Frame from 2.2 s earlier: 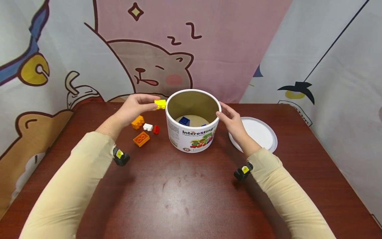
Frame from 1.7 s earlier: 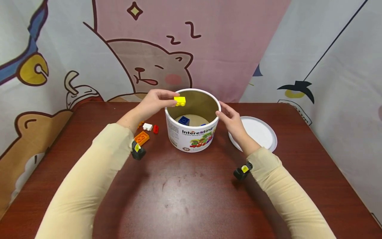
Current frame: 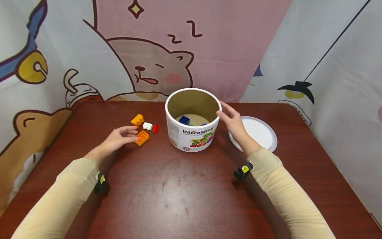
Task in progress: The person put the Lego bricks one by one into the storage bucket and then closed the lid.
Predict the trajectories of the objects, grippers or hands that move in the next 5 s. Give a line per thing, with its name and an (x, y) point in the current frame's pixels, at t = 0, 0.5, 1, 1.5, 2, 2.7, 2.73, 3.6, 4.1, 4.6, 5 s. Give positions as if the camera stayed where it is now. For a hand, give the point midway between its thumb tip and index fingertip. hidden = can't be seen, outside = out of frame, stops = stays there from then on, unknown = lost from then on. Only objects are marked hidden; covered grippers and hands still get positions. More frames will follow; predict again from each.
orange Lego brick: (141, 138) (142, 138) (139, 129) (140, 114) (151, 105) (178, 99) (179, 99) hidden hidden hidden hidden
left hand: (142, 133) (146, 138) (143, 128) (143, 112) (154, 103) (183, 96) (184, 97) (184, 92) (145, 103) (141, 121) (137, 122)

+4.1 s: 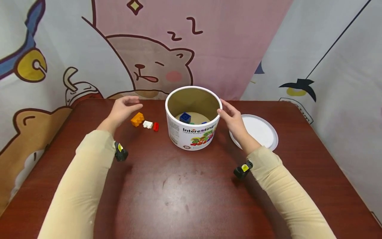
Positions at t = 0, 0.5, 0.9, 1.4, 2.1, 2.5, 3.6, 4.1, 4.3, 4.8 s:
orange Lego brick: (137, 119) (137, 119) (134, 118) (132, 111) (137, 99) (147, 92) hidden hidden hidden hidden
left hand: (145, 101) (141, 120) (137, 120) (135, 110) (139, 97) (151, 90) (178, 92) (152, 111) (151, 119) (152, 125)

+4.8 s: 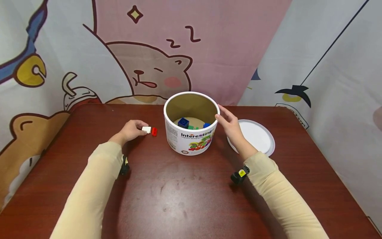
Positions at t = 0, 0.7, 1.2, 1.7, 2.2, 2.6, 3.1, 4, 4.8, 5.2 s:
white Lego brick: (146, 129) (140, 112) (151, 102) (172, 100) (186, 111) hidden hidden hidden hidden hidden
small red Lego brick: (154, 132) (154, 132) (154, 132) (154, 132) (154, 132) (154, 132) (154, 132) (152, 125) (158, 102) (172, 100)
left hand: (150, 130) (145, 113) (156, 102) (177, 99) (189, 101) (171, 99) (158, 125) (155, 125) (161, 102) (176, 99)

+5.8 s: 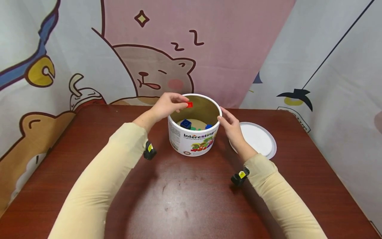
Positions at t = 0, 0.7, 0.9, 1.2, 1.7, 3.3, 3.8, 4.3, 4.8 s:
round white bucket lid: (253, 141) (253, 141) (253, 141) (253, 141) (253, 141) (262, 140) (271, 134) (269, 119) (250, 110)
left hand: (192, 103) (194, 102) (201, 102) (226, 110) (254, 130) (243, 138) (248, 131) (244, 114) (224, 102)
right hand: (223, 112) (225, 111) (235, 109) (254, 114) (274, 120) unknown

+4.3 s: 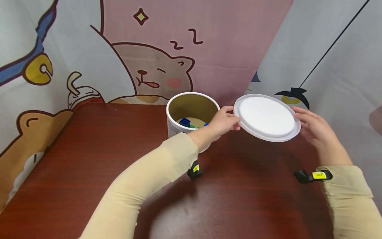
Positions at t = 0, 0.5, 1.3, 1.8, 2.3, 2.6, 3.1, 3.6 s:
round white bucket lid: (267, 118) (248, 109) (215, 101) (207, 80) (200, 87) (197, 97) (195, 102) (194, 108)
left hand: (242, 113) (222, 101) (190, 95) (181, 83) (174, 79) (175, 88) (174, 94) (175, 98)
right hand: (298, 111) (281, 103) (249, 97) (242, 85) (234, 85) (229, 93) (225, 98) (224, 103)

